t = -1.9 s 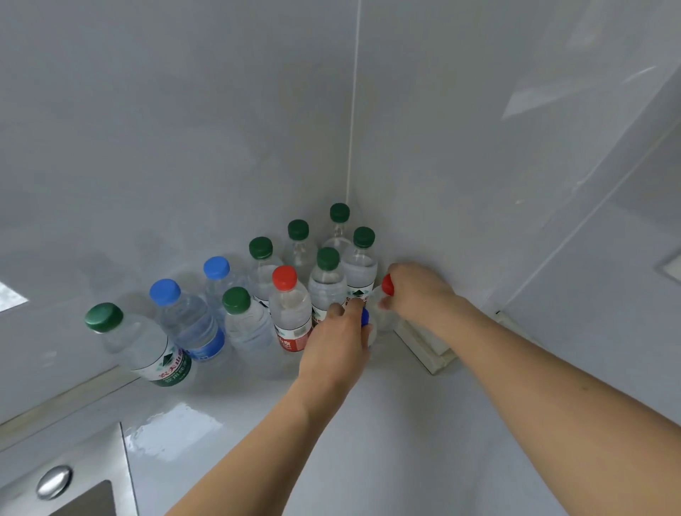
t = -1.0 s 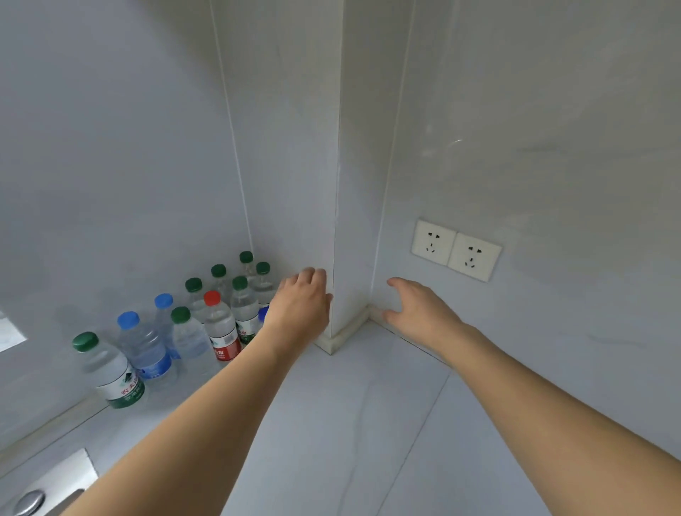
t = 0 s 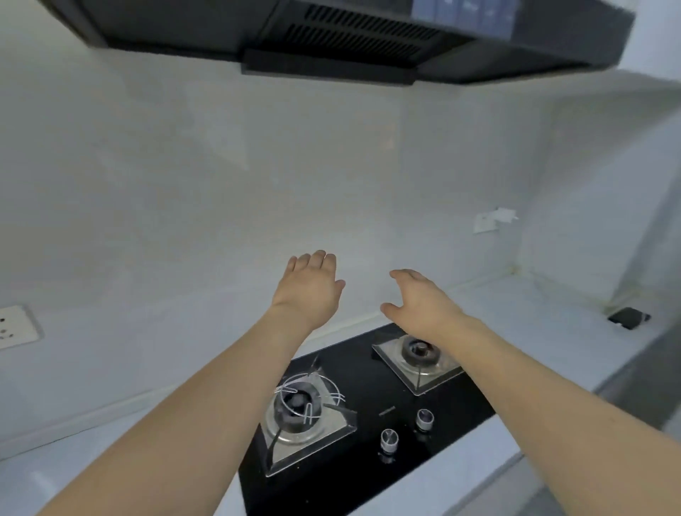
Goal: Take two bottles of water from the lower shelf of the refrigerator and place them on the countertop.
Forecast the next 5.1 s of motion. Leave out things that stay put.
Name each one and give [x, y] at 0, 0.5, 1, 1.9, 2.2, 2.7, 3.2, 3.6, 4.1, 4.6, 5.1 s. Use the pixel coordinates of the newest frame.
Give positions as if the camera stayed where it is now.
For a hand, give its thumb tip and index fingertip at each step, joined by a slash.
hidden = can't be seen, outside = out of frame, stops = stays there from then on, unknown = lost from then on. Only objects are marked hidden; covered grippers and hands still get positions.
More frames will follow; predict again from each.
left hand: [340, 278]/[330, 254] [672, 278]/[650, 252] outside outside outside outside outside outside outside outside outside
right hand: [385, 300]/[393, 266] outside outside outside outside outside outside outside outside outside outside

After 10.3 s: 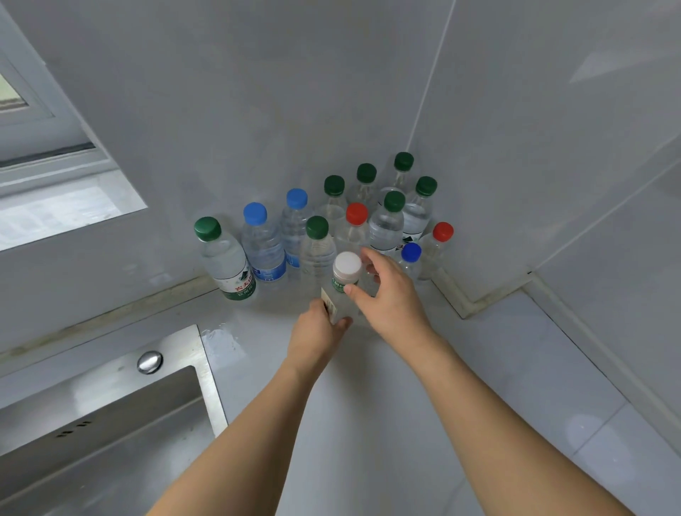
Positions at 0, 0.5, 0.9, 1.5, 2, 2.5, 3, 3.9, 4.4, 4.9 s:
left hand: [347, 317]/[326, 315] [426, 365]/[398, 359] outside/[632, 452] unknown
right hand: [347, 285]/[361, 245] [509, 398]/[529, 355] outside unknown

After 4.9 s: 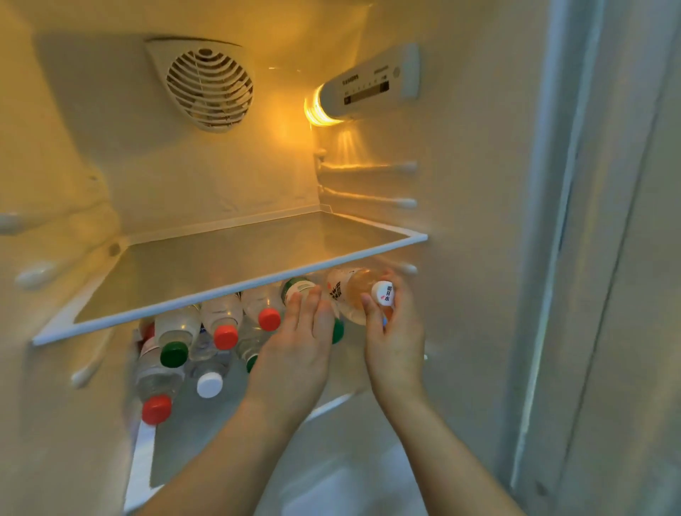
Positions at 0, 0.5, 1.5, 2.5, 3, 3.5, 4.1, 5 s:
green-capped water bottle: [309, 298] [305, 419] hidden hidden hidden hidden hidden hidden
white-capped amber drink bottle: [360, 291] [401, 404] hidden hidden hidden hidden hidden hidden
left hand: [309, 341]/[319, 301] [329, 321]/[288, 302] unknown
right hand: [368, 295]/[375, 268] [379, 303]/[384, 287] unknown

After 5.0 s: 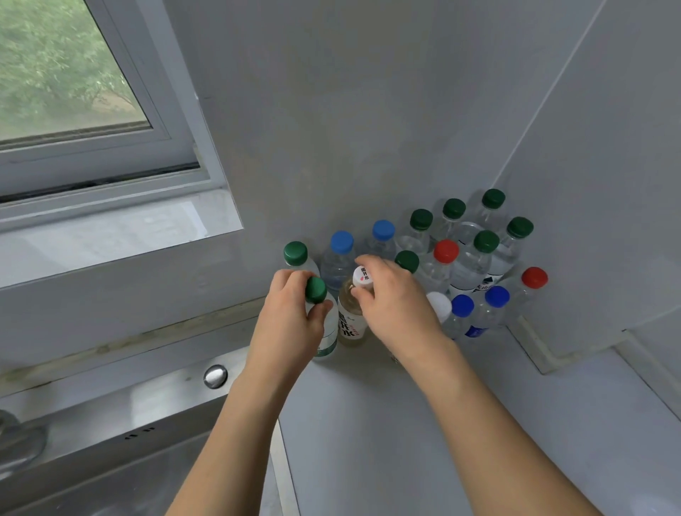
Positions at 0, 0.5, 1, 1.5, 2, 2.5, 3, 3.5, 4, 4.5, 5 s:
left hand: [327, 297]/[317, 280] [326, 280]/[309, 252] outside unknown
right hand: [358, 282]/[358, 254] [402, 295]/[409, 254] outside unknown

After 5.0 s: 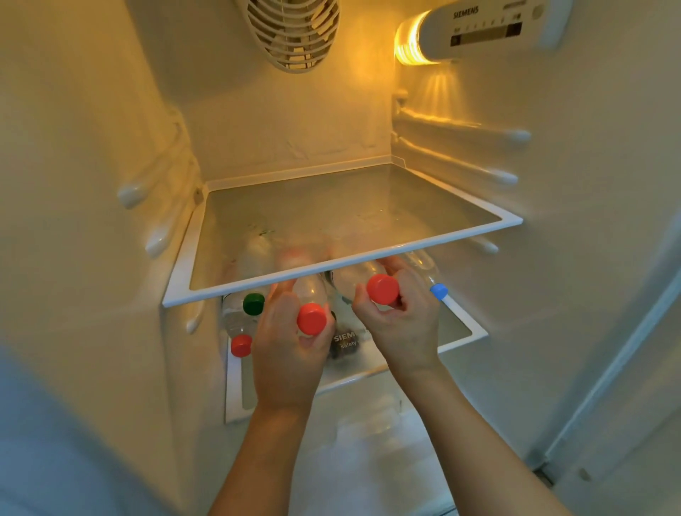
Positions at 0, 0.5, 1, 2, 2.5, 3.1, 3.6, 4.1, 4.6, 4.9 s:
red-capped water bottle with red label: [309, 296] [333, 346] hidden hidden hidden hidden hidden hidden hidden hidden
red-capped water bottle with red label: [364, 280] [416, 330] outside hidden hidden hidden hidden hidden hidden hidden
left hand: [331, 310]/[311, 292] [371, 358]/[338, 316] unknown
right hand: [365, 285]/[378, 291] [429, 323]/[437, 314] outside unknown

